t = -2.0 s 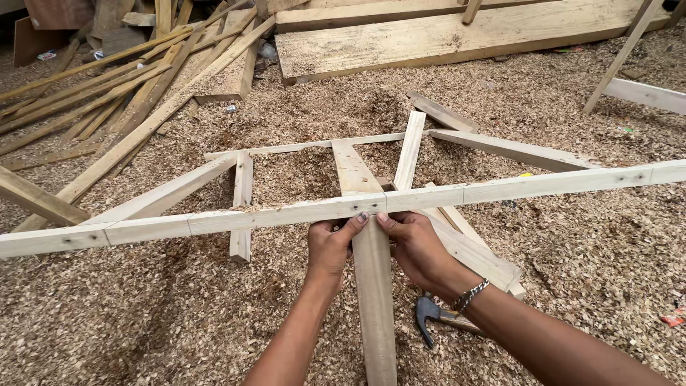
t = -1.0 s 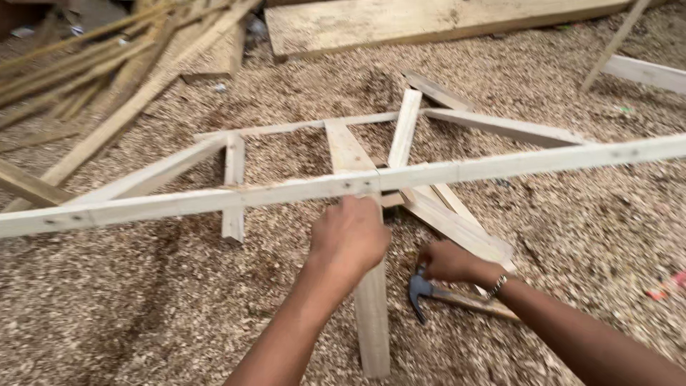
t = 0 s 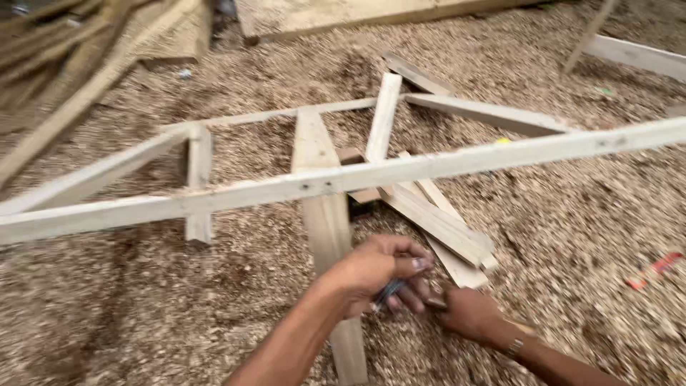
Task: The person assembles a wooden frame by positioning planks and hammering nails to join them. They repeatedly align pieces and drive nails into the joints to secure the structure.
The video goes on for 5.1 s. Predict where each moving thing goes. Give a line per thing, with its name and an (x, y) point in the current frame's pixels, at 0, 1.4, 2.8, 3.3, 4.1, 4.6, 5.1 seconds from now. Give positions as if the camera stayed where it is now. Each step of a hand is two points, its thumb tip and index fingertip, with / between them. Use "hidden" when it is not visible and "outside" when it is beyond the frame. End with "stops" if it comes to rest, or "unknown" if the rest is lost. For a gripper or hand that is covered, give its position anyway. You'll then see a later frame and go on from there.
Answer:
claw hammer with wooden handle: (444, 307) (445, 88) (445, 123) (431, 110) (422, 129) (420, 99) (416, 86)
steel nail: hidden (346, 147) (353, 181) (354, 179) (351, 185) (350, 185) (349, 180)
left hand: (412, 265)/(422, 271) (347, 158)/(352, 164) (353, 190)/(353, 191) (354, 190)/(356, 195) (347, 192)/(350, 196) (349, 190)/(351, 193) (352, 188)/(352, 191)
right hand: (442, 322)/(446, 306) (465, 124)/(458, 97) (489, 172)/(471, 139) (482, 158)/(463, 125) (458, 200)/(442, 169) (464, 152)/(454, 128) (463, 125)/(456, 110)

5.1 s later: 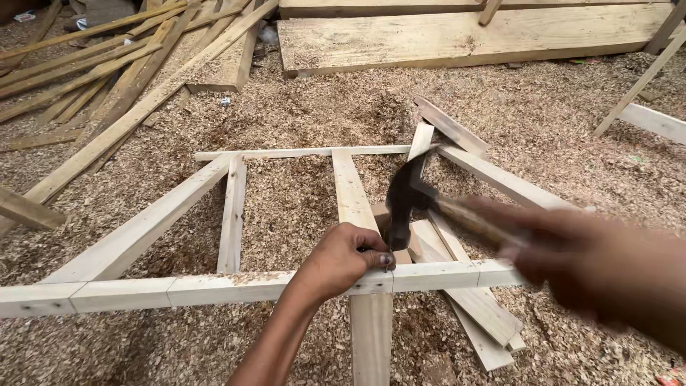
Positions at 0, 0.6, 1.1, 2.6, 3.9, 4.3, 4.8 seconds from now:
claw hammer with wooden handle: (493, 233) (498, 214) (493, 210) (480, 243) (548, 30) (515, 233) (494, 362)
left hand: (392, 260)/(391, 261) (360, 233)/(368, 229) (361, 233)/(365, 228) (358, 234)/(362, 229) (356, 232)/(359, 226) (360, 231)/(364, 228) (384, 287)/(370, 259)
right hand: (515, 231)/(505, 206) (522, 232)/(504, 202) (524, 232)/(510, 204) (477, 236)/(470, 196) (547, 42)/(547, 106) (521, 254)/(508, 218) (515, 379)/(498, 359)

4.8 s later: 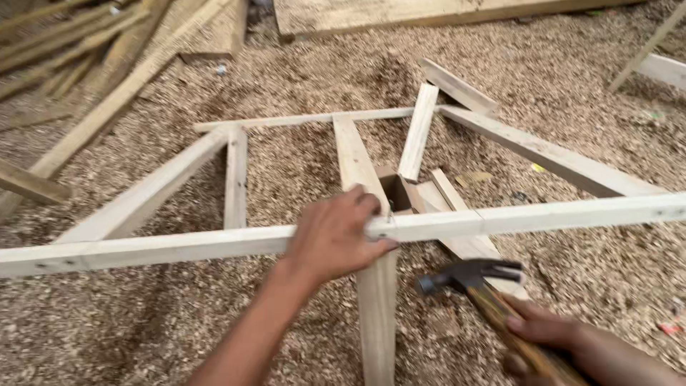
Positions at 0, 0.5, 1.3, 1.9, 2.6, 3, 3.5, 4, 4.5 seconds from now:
claw hammer with wooden handle: (498, 314) (487, 319) (488, 313) (484, 313) (494, 187) (491, 184) (482, 206) stops
left hand: (388, 244)/(375, 217) (395, 246)/(357, 216) (378, 239)/(365, 210) (384, 242)/(366, 213) (381, 244)/(360, 226) (367, 234)/(353, 224) (371, 247)/(364, 245) (373, 243)/(368, 257) (375, 245)/(365, 247)
right hand: (518, 329)/(502, 312) (484, 311)/(467, 275) (483, 299)/(471, 263) (480, 305)/(472, 272) (507, 217)/(480, 157) (509, 213)/(489, 161) (483, 224)/(460, 169) stops

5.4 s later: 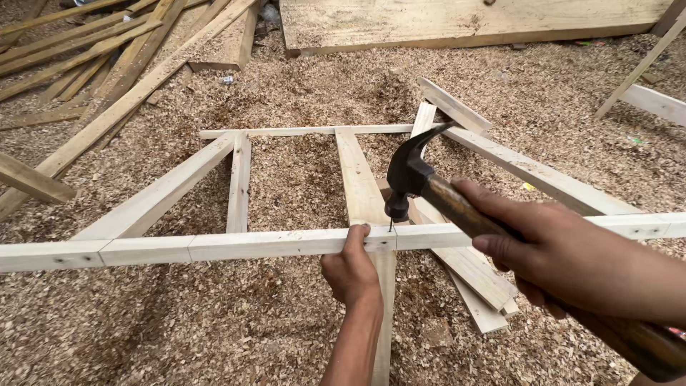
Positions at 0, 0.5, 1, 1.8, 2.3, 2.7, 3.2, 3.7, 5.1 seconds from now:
claw hammer with wooden handle: (480, 227) (479, 226) (483, 221) (511, 106) (503, 150) (481, 208) (477, 219) (535, 112) (496, 153)
right hand: (478, 242)/(462, 189) (481, 243)/(462, 192) (483, 234)/(466, 188) (520, 145)/(512, 108) (524, 177)/(515, 138) (497, 229)/(487, 191) (488, 222)/(472, 183) (504, 157)/(500, 129) (464, 174)/(440, 113)

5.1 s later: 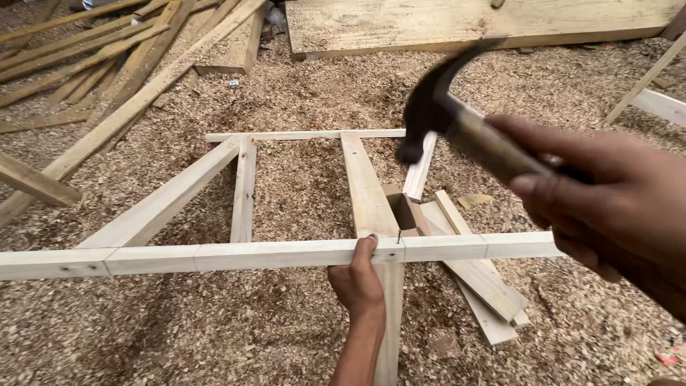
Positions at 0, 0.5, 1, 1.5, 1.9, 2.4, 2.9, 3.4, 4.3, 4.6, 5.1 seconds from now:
claw hammer with wooden handle: (512, 163) (528, 139) (601, 29) (597, 40) (551, 80) (536, 104) (502, 155) (494, 176) (513, 223) (520, 104) (551, 63)
right hand: (479, 185)/(453, 121) (544, 187)/(530, 138) (558, 55)/(547, 104) (509, 63)/(511, 107) (551, 117)/(560, 136) (539, 151)/(540, 136) (525, 187)/(539, 182) (508, 200)/(501, 161) (462, 195)/(469, 162) (544, 134)/(544, 136) (544, 122)/(564, 137)

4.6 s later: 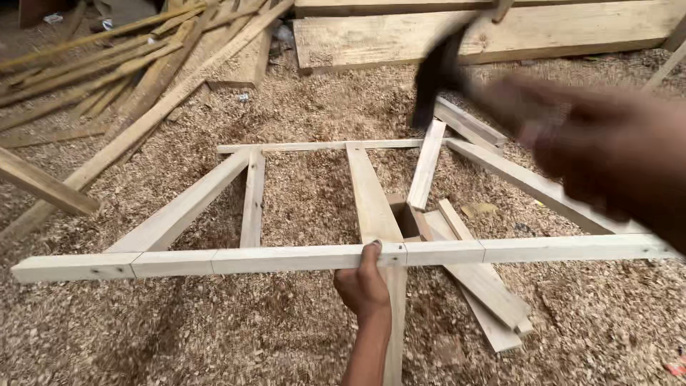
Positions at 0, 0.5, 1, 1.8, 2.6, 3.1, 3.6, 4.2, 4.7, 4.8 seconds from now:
claw hammer with wooden handle: (520, 116) (549, 77) (506, 142) (477, 250) (480, 267) (474, 268) (472, 267) (484, 277) (479, 228) (478, 210)
left hand: (373, 247)/(381, 263) (373, 246)/(381, 260) (372, 245)/(378, 250) (372, 244)/(376, 248) (378, 265)/(371, 270) (347, 312)/(343, 302) (370, 277)/(378, 264) (383, 238)/(383, 234) stops
right hand: (544, 145)/(545, 146) (545, 133)/(565, 148) (530, 164)/(519, 130) (447, 223)/(434, 208) (472, 277)/(464, 229) (467, 278)/(459, 231) (466, 281)/(458, 231) (468, 306)/(462, 233) (476, 260)/(462, 200) (482, 239)/(465, 179)

